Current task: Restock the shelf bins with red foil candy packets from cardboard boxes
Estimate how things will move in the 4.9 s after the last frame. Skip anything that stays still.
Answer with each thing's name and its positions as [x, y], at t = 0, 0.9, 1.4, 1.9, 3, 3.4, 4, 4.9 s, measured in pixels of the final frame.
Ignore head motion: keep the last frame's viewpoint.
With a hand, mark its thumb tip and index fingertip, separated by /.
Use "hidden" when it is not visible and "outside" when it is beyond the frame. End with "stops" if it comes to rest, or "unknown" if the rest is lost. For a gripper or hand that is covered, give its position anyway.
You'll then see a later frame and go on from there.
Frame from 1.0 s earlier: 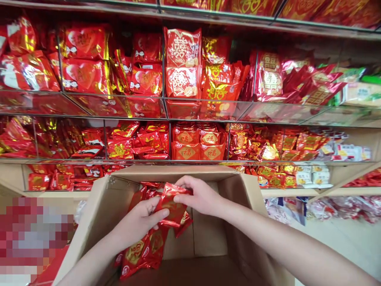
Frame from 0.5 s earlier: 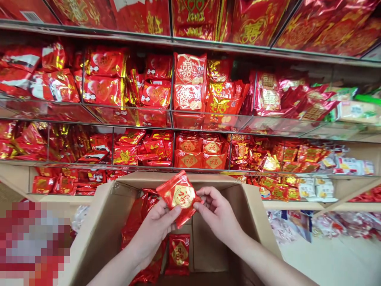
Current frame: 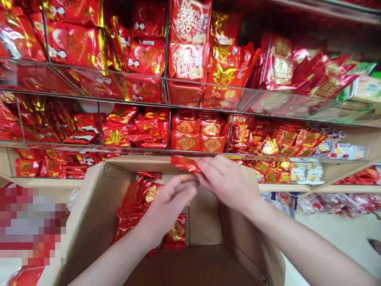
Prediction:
red foil candy packet with gold emblem: [176, 232] [176, 232] [176, 232] [176, 232] [173, 232] [171, 235] [174, 194] [198, 133]
left hand: [194, 187]/[196, 184] [168, 244]/[173, 238] unknown
right hand: [200, 173]/[197, 162] [216, 121]/[214, 122] [206, 117]/[205, 113] [206, 110]/[207, 101] [176, 230]/[169, 213] [176, 243]/[173, 231] [176, 192]/[176, 180] [214, 141]/[211, 139]

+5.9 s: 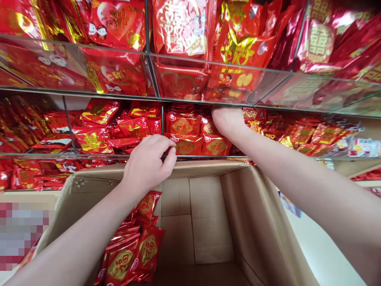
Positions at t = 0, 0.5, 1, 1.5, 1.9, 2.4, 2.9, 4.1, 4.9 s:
red foil candy packet with gold emblem: hidden hidden hidden hidden hidden [191, 165] [193, 173] hidden [204, 113]
red foil candy packet with gold emblem: hidden hidden hidden hidden [152, 223] [200, 223] [193, 260] [184, 269] [191, 274]
red foil candy packet with gold emblem: hidden hidden hidden hidden hidden [172, 203] [172, 221] [167, 224] [177, 229]
left hand: [173, 150]/[176, 149] [171, 150]/[173, 152] [154, 220]/[162, 216] [124, 215]/[142, 190] [145, 224]/[149, 187] [186, 201]/[170, 156] [168, 277]/[175, 182] [172, 258]/[181, 193] [182, 262]/[189, 200]

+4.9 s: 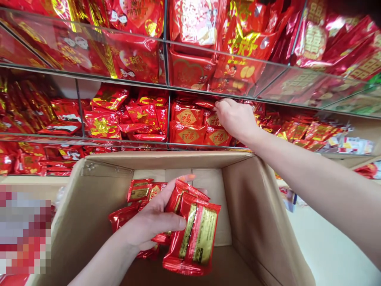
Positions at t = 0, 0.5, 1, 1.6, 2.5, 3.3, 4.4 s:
red foil candy packet with gold emblem: [194, 234] [199, 246] [200, 243] [193, 237] [193, 211] [219, 123] hidden
red foil candy packet with gold emblem: [182, 200] [189, 216] [187, 216] [179, 208] [171, 240] [179, 212] [196, 214]
left hand: [187, 224]/[192, 178] [191, 248]/[202, 196] [188, 253]/[204, 201] [184, 234]/[190, 186] [182, 215]/[180, 180] [185, 198]/[178, 172] [176, 191]/[171, 180]
right hand: [221, 106]/[218, 107] [201, 100]/[195, 101] unknown

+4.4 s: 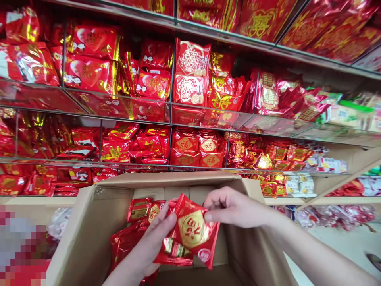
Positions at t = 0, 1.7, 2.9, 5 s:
red foil candy packet with gold emblem: [195, 229] [205, 146] hidden hidden
red foil candy packet with gold emblem: [175, 249] [183, 221] [208, 135] hidden
left hand: [178, 209]/[174, 200] [180, 222]/[177, 207] [188, 226]/[191, 221] [164, 231]/[166, 209]
right hand: [205, 214]/[209, 216] [204, 142]/[205, 138] [212, 131]/[210, 124] [185, 149]/[186, 136]

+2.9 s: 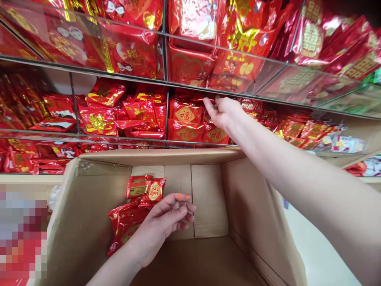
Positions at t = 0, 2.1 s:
left hand: [186, 207]/[190, 201] [160, 210]/[162, 189]
right hand: [216, 99]/[214, 89] [183, 117]/[184, 103]

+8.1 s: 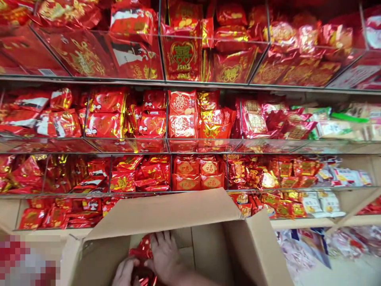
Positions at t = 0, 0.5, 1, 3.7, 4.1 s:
red foil candy packet with gold emblem: [145, 253] [146, 250] [214, 231] hidden hidden
red foil candy packet with gold back label: [143, 276] [150, 262] [169, 260] [176, 235] [193, 208]
right hand: [144, 261]/[151, 232] [165, 260]/[157, 254] [221, 222]/[225, 216] [186, 251]/[186, 207] [203, 208]/[209, 180]

